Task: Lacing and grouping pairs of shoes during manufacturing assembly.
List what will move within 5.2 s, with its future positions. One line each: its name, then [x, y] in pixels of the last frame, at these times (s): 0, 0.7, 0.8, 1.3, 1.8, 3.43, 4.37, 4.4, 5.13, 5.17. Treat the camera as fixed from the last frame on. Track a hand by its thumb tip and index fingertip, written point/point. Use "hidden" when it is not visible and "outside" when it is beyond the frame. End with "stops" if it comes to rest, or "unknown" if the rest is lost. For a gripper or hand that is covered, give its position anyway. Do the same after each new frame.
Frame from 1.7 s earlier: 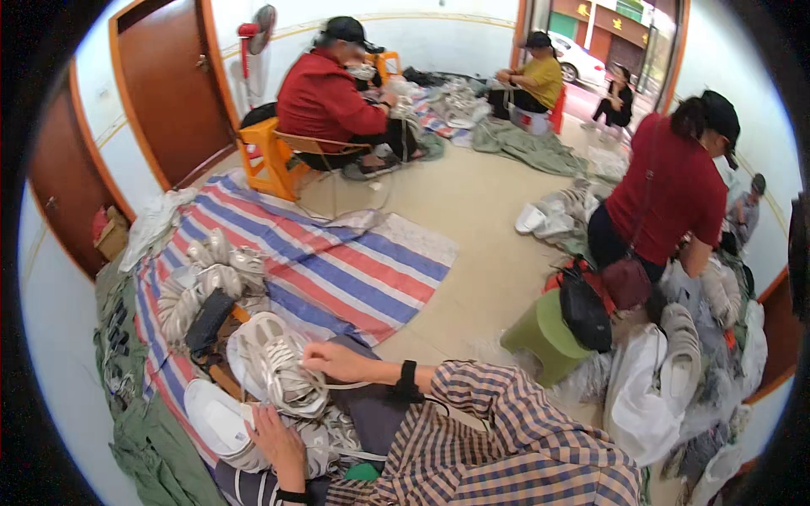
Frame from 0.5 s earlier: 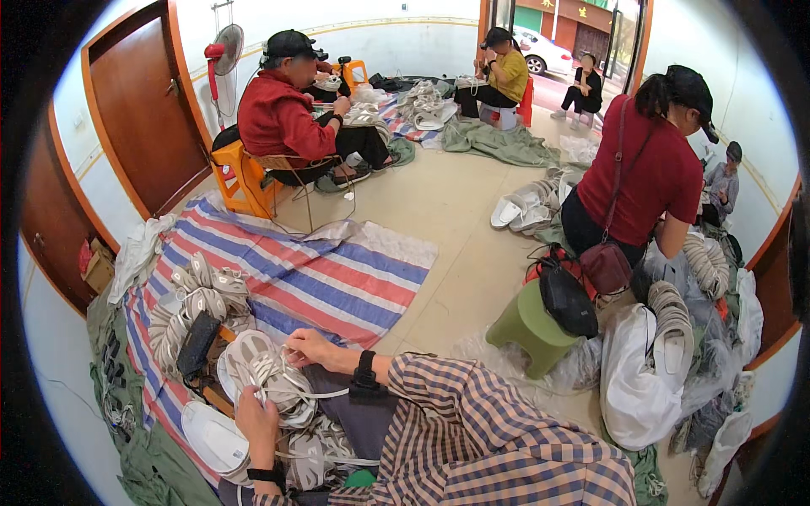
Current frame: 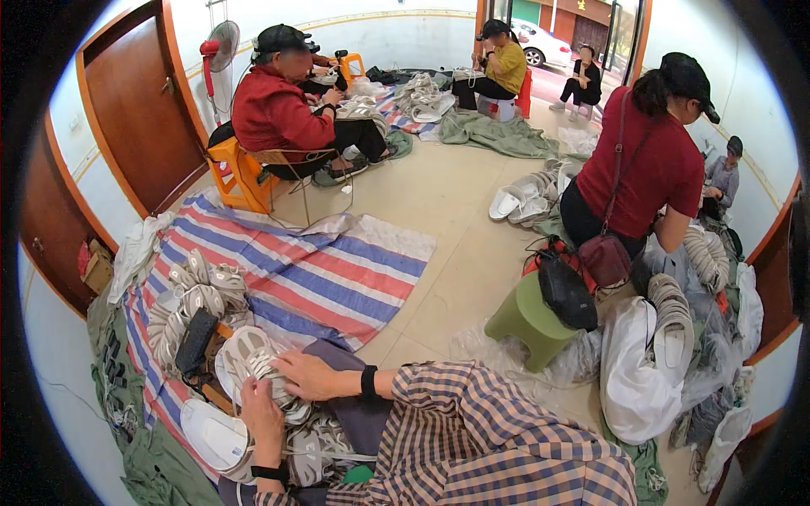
beige and white sneaker upper: [261, 369] [261, 369] [262, 371] [267, 369] [260, 387] [255, 385] [265, 376] stops
white flat shoelace: [262, 367] [263, 363] [264, 365] [271, 358] [260, 383] [287, 383] [286, 393] [286, 392] [283, 353] [283, 353]
left hand: [266, 398]/[262, 382] [269, 400]/[266, 387] [269, 400]/[266, 389] [285, 414]/[280, 400] [286, 431]/[278, 412] [336, 485]/[327, 478] outside outside [270, 383]/[257, 376] [270, 377]/[258, 373]
right hand: [289, 384]/[276, 363] [295, 383]/[284, 377] [297, 384]/[286, 380] [306, 369]/[288, 364] [297, 386]/[281, 380] [346, 400]/[329, 394] [305, 385]/[294, 376] [305, 384]/[294, 374] [287, 369]/[271, 349] [287, 367]/[270, 348]

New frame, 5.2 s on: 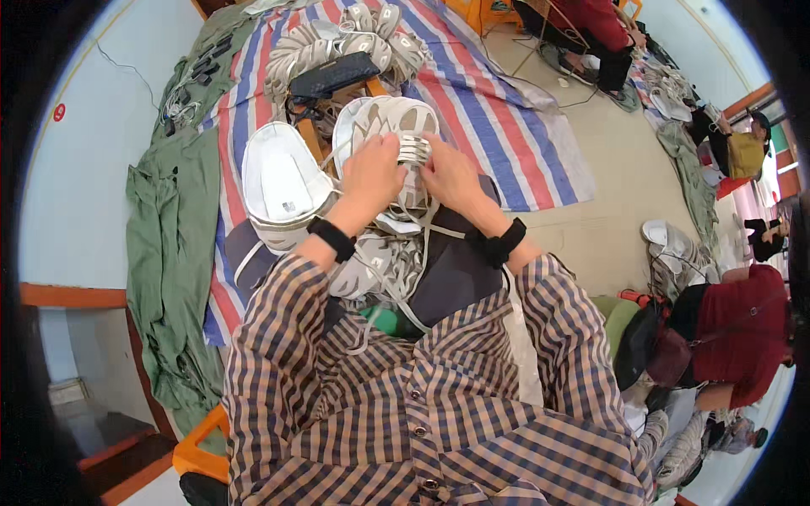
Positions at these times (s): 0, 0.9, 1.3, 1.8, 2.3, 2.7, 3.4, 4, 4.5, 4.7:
white flat shoelace: [413, 151] [444, 161] [414, 159] [371, 177] [409, 161] [407, 163] [413, 178] [406, 156] [435, 164] [422, 166]
left hand: [402, 164]/[393, 151] [408, 165]/[409, 155] [401, 177]/[401, 170] [266, 227]/[254, 219] [225, 294]/[216, 272] [361, 194]/[357, 191] [392, 273]/[387, 267] [396, 166]/[404, 146] [386, 167]/[397, 152] [383, 169]/[393, 155]
right hand: [425, 169]/[425, 139] [668, 220]/[668, 220] [536, 202]/[538, 191] [423, 192]/[437, 172] [439, 189]/[450, 173] [448, 196]/[451, 164] [435, 233]/[424, 213] [422, 171]/[411, 130] [589, 152]/[585, 146] [663, 210]/[660, 205]

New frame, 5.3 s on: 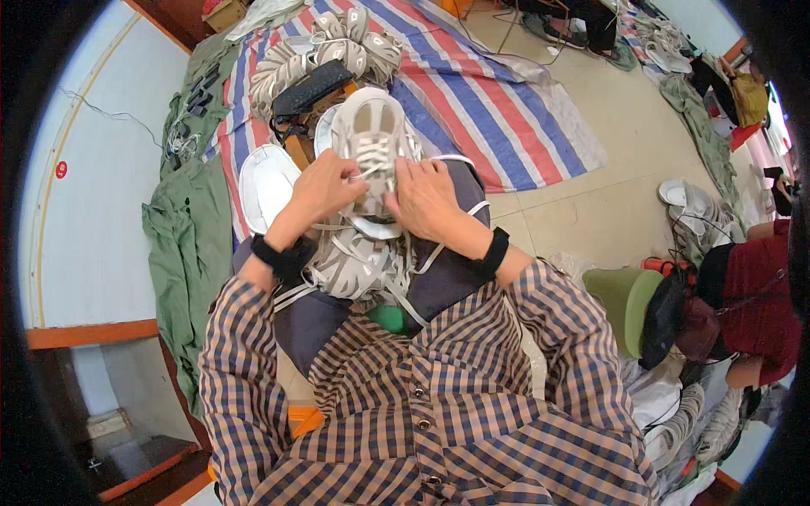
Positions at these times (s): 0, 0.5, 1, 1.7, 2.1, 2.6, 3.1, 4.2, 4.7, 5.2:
white flat shoelace: [373, 157] [381, 158] [363, 169] [390, 153] [395, 155] [373, 165] [365, 167] [348, 179] [374, 153] [389, 145]
left hand: [361, 186]/[349, 182] [160, 345]/[154, 355] [287, 237]/[284, 220] [376, 163]/[381, 146] [381, 168]/[384, 140] [364, 168]/[372, 157] [367, 162]/[363, 159] [294, 226]/[285, 223] [264, 331]/[269, 323] [370, 147]/[359, 135]
right hand: [392, 192]/[402, 164] [411, 173]/[419, 164] [414, 160]/[403, 133] [395, 152]/[384, 123] [389, 143]/[385, 125] [387, 171]/[375, 158] [381, 166]/[368, 137] [383, 191]/[383, 149] [400, 170]/[407, 132] [413, 196]/[405, 156]

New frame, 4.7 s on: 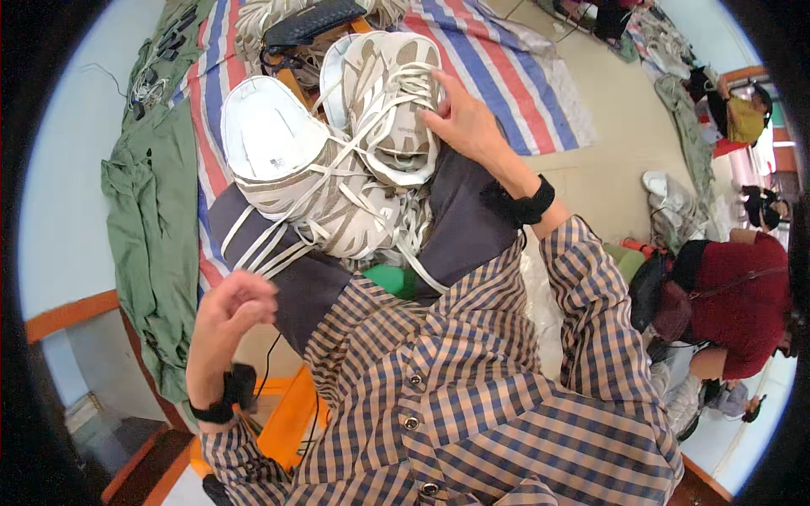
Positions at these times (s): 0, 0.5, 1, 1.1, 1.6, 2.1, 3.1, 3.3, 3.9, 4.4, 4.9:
white flat shoelace: [395, 95] [412, 88] [410, 94] [408, 92] [386, 115] [377, 164] [385, 111] [396, 103] [453, 101] [432, 94] [415, 85]
left hand: [261, 305]/[267, 294] [395, 88]/[381, 72] [395, 87]/[384, 77] [391, 83]/[381, 75] [257, 217]/[270, 249] [313, 365]/[342, 376] [407, 193]/[411, 169] [437, 162]/[417, 152] [435, 148]/[412, 161] [400, 91]/[398, 72] [397, 74]/[396, 63]
right hand: [424, 118]/[436, 78] [441, 148]/[439, 103] [430, 140]/[440, 99] [430, 143]/[438, 101] [438, 137]/[449, 92] [444, 135]/[440, 95] [439, 104]/[425, 71] [437, 98]/[415, 66] [646, 139]/[637, 126] [580, 172]/[575, 157] [435, 86]/[426, 64]

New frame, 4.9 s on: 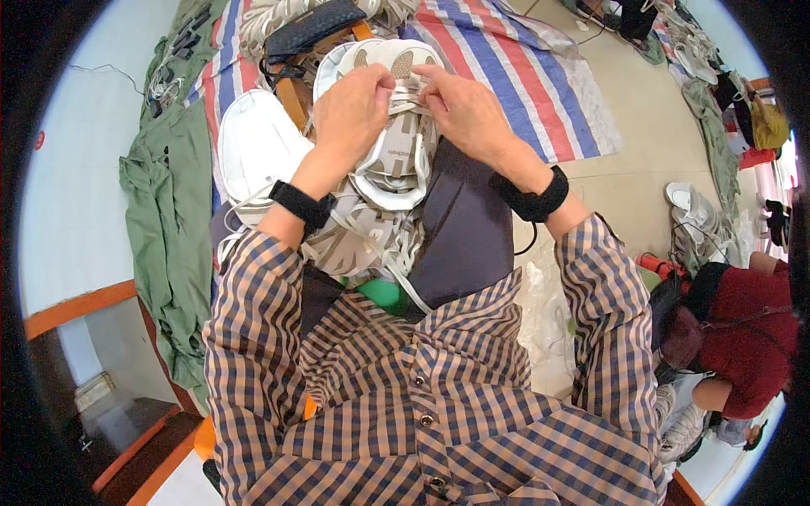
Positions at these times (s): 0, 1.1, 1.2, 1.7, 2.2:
beige and white sneaker upper: [400, 116] [388, 83] [386, 81] [402, 104] [405, 92]
left hand: [387, 85]/[386, 72] [359, 103]/[364, 75] [355, 101]/[359, 78] [389, 120]/[390, 97] [439, 140]/[430, 115]
right hand: [429, 95]/[419, 72] [363, 101]/[371, 88] [361, 119]/[371, 91] [408, 98]/[405, 78] [456, 95]/[446, 67]

